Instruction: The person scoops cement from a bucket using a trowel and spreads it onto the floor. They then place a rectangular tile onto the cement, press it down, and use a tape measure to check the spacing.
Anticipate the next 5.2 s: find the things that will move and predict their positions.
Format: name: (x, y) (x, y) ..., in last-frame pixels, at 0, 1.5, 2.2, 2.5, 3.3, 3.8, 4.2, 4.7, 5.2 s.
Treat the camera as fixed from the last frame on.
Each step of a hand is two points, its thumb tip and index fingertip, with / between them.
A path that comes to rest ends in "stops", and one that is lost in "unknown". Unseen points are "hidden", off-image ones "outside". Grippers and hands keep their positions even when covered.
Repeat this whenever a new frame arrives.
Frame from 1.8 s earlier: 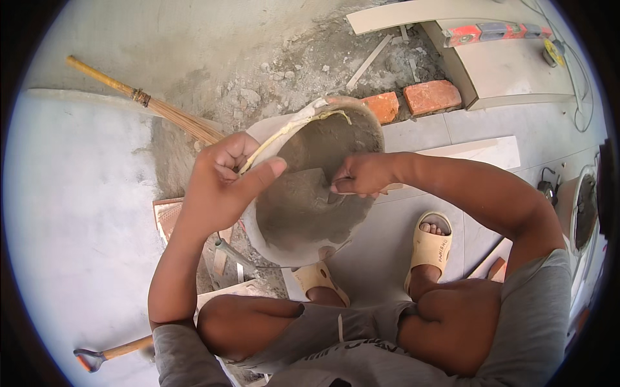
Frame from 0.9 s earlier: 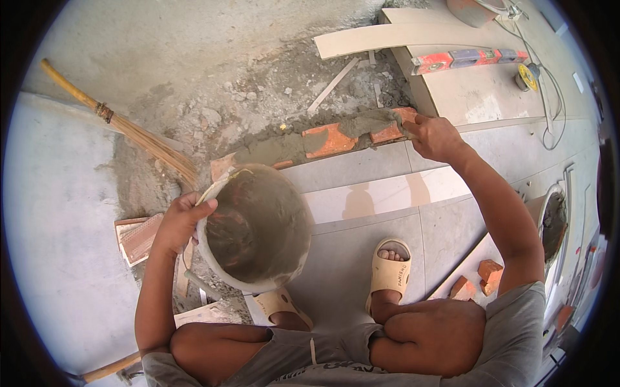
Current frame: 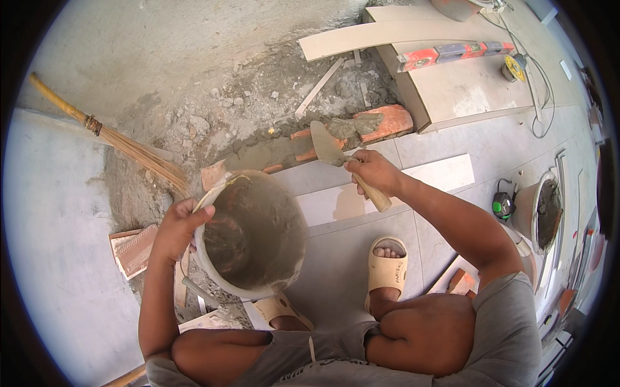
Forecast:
mortar bucket with yellow string on rim: (250, 235) (250, 233) (250, 231) (248, 234) (247, 234) (239, 247) (237, 255) (226, 258) (225, 251)
wooden-handled trowel: (345, 161) (412, 147) (381, 143) (389, 149) (379, 125) (282, 204) (264, 263) (251, 259) (230, 268)
left hand: (209, 210)/(207, 216) (207, 203)/(203, 213) (212, 202)/(206, 213) (212, 206)/(206, 217) (209, 204)/(204, 217) (212, 218)/(209, 227) (210, 235)/(205, 244) (192, 236)/(189, 243) (192, 222)/(187, 234)
right hand: (348, 165)/(350, 170) (419, 149)/(417, 157) (388, 151)/(389, 158) (399, 162)/(403, 154) (402, 141)/(397, 132) (307, 211)/(299, 198) (291, 267)/(284, 260) (284, 263)/(260, 250) (261, 284)/(254, 269)

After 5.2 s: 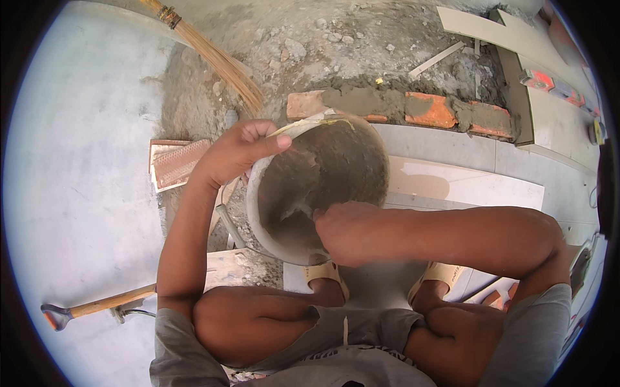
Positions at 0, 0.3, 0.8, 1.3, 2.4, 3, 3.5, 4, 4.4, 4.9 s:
mortar bucket with yellow string on rim: (317, 188) (315, 187) (309, 187) (308, 190) (389, 225) (415, 182) (422, 173) (418, 169) (417, 166) (407, 164)
wooden-handled trowel: (306, 209) (313, 172) (331, 200) (354, 197) (351, 197) (486, 168) (514, 155) (508, 155) (509, 150) (490, 145)
left hand: (288, 141)/(272, 154) (290, 141)/(279, 150) (299, 135)/(281, 147) (309, 151)/(293, 163) (313, 171)/(301, 176) (286, 138)/(274, 152) (296, 133)/(283, 145) (298, 130)/(286, 142) stops
right hand: (339, 239)/(332, 218) (347, 203)/(339, 190) (370, 217)/(347, 195) (385, 218)/(365, 194) (370, 200)/(376, 204) (495, 198)/(490, 192) (518, 169)/(512, 174) (509, 169)/(504, 176) (502, 175)/(509, 171) (491, 175)/(499, 158)

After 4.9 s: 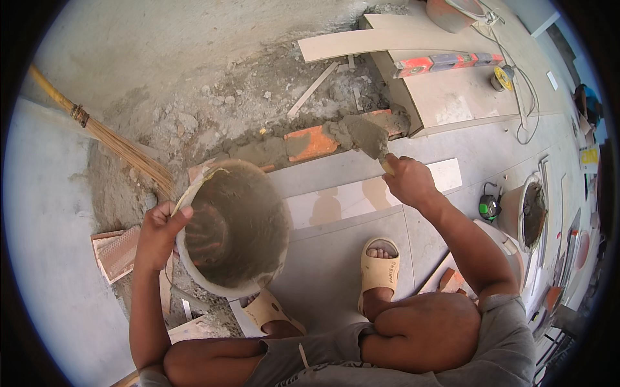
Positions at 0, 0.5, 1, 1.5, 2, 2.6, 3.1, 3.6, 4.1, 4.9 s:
mortar bucket with yellow string on rim: (232, 229) (233, 229) (214, 194) (191, 83) (193, 104) stops
wooden-handled trowel: (378, 151) (372, 127) (273, 165) (396, 179) (454, 324) outside (394, 386) (490, 313) (498, 295) (494, 281)
left hand: (188, 208)/(182, 223) (191, 209)/(185, 225) (133, 171)/(151, 175) (144, 97)/(159, 97) (151, 130)/(159, 139) (298, 228)/(297, 214) (335, 227)/(331, 214) (276, 202)/(272, 204) (186, 236)/(203, 240) (271, 282)/(207, 243)
right hand: (388, 177)/(391, 158) (379, 167)/(388, 146) (307, 218)/(309, 199) (399, 225)/(406, 217) (421, 345)/(429, 344) outside (369, 385)/outside (478, 332)/(487, 321) (505, 301)/(501, 301) (503, 282)/(503, 281)

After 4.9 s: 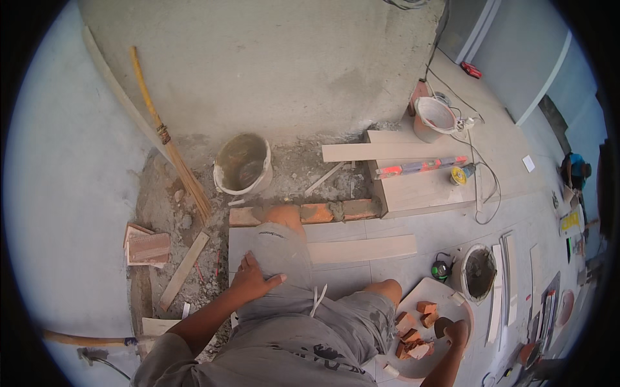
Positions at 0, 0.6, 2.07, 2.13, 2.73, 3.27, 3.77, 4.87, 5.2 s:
wooden-handled trowel: (445, 328) hidden (438, 305) (430, 295) (403, 273) (393, 267) (407, 273) (408, 380) (411, 376)
left hand: (284, 280)/(247, 252) (238, 349)/(258, 362) (259, 275)/(253, 277) (264, 267)/(263, 272) (243, 329)/(234, 333) (252, 320)/(238, 319) (251, 263)/(252, 268) (292, 263)/(282, 230) (306, 272)/(302, 242)
right hand: (452, 328)/(453, 329) (397, 302)/(397, 301) (423, 318)/(423, 319) (415, 315)/(415, 315) (393, 302)/(397, 300) (385, 298)/(389, 296) (391, 298)/(395, 299) (410, 382)/(405, 386) (414, 381)/(412, 384)

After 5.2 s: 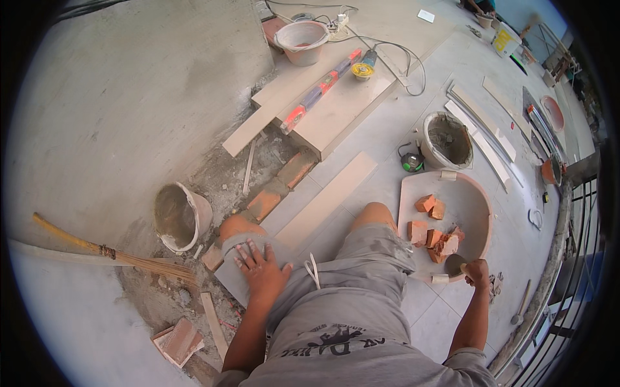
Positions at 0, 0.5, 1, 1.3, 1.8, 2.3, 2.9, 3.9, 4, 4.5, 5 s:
wooden-handled trowel: (460, 266) (460, 265) (461, 264) (460, 264) (461, 264) (461, 264) (460, 265) (454, 266) (453, 269) (465, 247) (463, 233)
right hand: (467, 268)/(467, 272) (471, 265)/(469, 269) (474, 261)/(472, 266) (475, 258)/(472, 262) (475, 258)/(472, 262) (473, 258)/(470, 262) (470, 261)/(469, 263) (457, 274)/(456, 276) (455, 271)/(455, 271) (445, 270)/(447, 270) (443, 251)/(444, 253)

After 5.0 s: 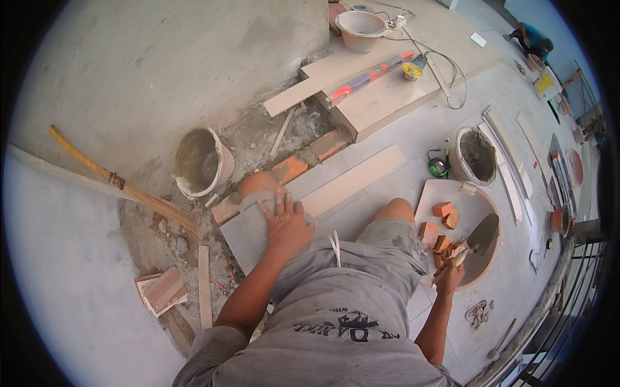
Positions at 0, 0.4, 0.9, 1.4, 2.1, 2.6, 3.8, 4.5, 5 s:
wooden-handled trowel: (472, 246) (479, 207) (476, 212) (489, 282) (483, 321) (436, 239) (387, 209) (396, 196) (376, 204)
white bucket full of mortar: (473, 157) (473, 157) (473, 157) (473, 157) (459, 162) (389, 211) (383, 204) (390, 211) (390, 209)
left hand: (311, 223)/(295, 202) (308, 233)/(291, 210) (371, 237)/(359, 215) (465, 169)/(458, 173) (458, 138)/(455, 138) (399, 190)/(394, 186) (400, 179)/(390, 177) (408, 188)/(396, 185) (406, 184)/(394, 182)
right hand: (449, 258)/(450, 260) (457, 212)/(457, 213) (449, 211)/(449, 214) (471, 284)/(468, 285) (467, 332)/(465, 323) (432, 271)/(441, 260) (392, 230)/(398, 219) (395, 221)/(394, 221) (380, 230)/(383, 215)

